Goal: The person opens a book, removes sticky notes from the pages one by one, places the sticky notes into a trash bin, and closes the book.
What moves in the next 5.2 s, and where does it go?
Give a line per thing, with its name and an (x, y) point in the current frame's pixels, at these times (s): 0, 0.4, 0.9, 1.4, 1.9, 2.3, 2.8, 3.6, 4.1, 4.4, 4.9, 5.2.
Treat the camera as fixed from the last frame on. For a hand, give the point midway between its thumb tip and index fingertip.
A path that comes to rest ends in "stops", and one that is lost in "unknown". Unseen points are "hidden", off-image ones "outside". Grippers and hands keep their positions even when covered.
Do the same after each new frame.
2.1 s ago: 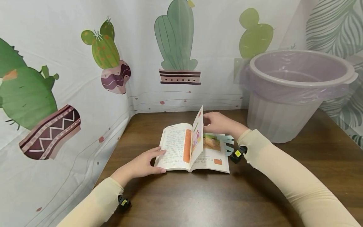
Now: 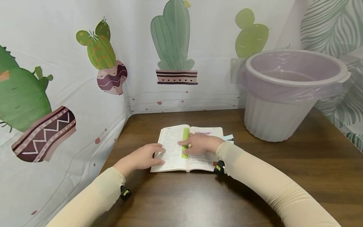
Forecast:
light blue sticky note: (223, 139) (223, 139) (223, 139) (223, 139) (223, 139) (223, 139) (221, 138) (219, 141) (217, 144) (222, 143) (231, 123) (235, 94)
left hand: (161, 156) (171, 149) (190, 146) (199, 141) (205, 138) (207, 139) stops
right hand: (176, 147) (186, 144) (199, 135) (208, 134) (215, 135) (217, 135) (223, 137) (217, 141) (216, 141) (217, 137) (223, 115) (227, 83)

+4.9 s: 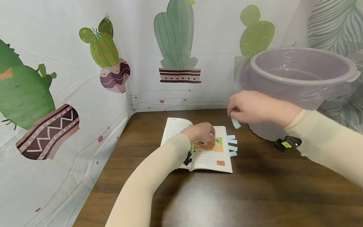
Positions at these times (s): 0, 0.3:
light blue sticky note: (236, 123) (241, 93)
right hand: (227, 115) (232, 82)

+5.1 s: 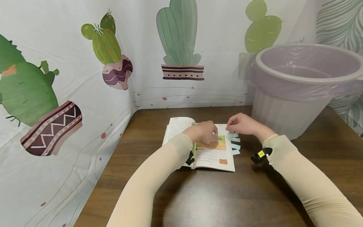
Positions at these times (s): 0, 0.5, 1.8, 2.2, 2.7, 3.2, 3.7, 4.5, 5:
left hand: (213, 138) (213, 137) (213, 137) (212, 139) (202, 141) (182, 145) (168, 152) (163, 155) (161, 156)
right hand: (223, 129) (226, 133) (226, 132) (226, 132) (225, 133) (224, 134) (224, 135) (210, 125) (193, 122)

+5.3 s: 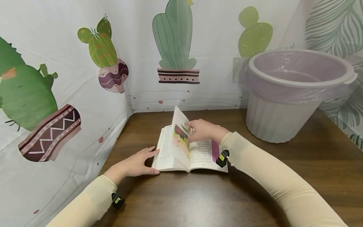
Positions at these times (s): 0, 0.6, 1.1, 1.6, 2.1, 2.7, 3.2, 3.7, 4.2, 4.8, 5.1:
left hand: (156, 160) (156, 160) (157, 156) (167, 153) (184, 145) (201, 140) (208, 137) stops
right hand: (181, 131) (177, 143) (177, 145) (178, 146) (195, 135) (211, 131) (217, 131) (220, 136) stops

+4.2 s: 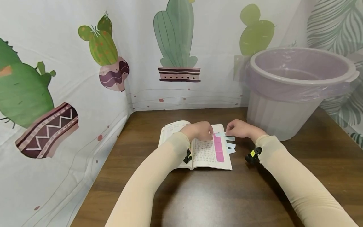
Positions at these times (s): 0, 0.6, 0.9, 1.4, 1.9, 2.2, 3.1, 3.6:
light blue sticky note: (222, 134) (221, 134) (220, 135) (219, 134) (221, 138) (222, 139) (228, 113) (256, 52)
right hand: (222, 134) (222, 133) (221, 133) (219, 135) (222, 137) (224, 136) (233, 101) (259, 42)

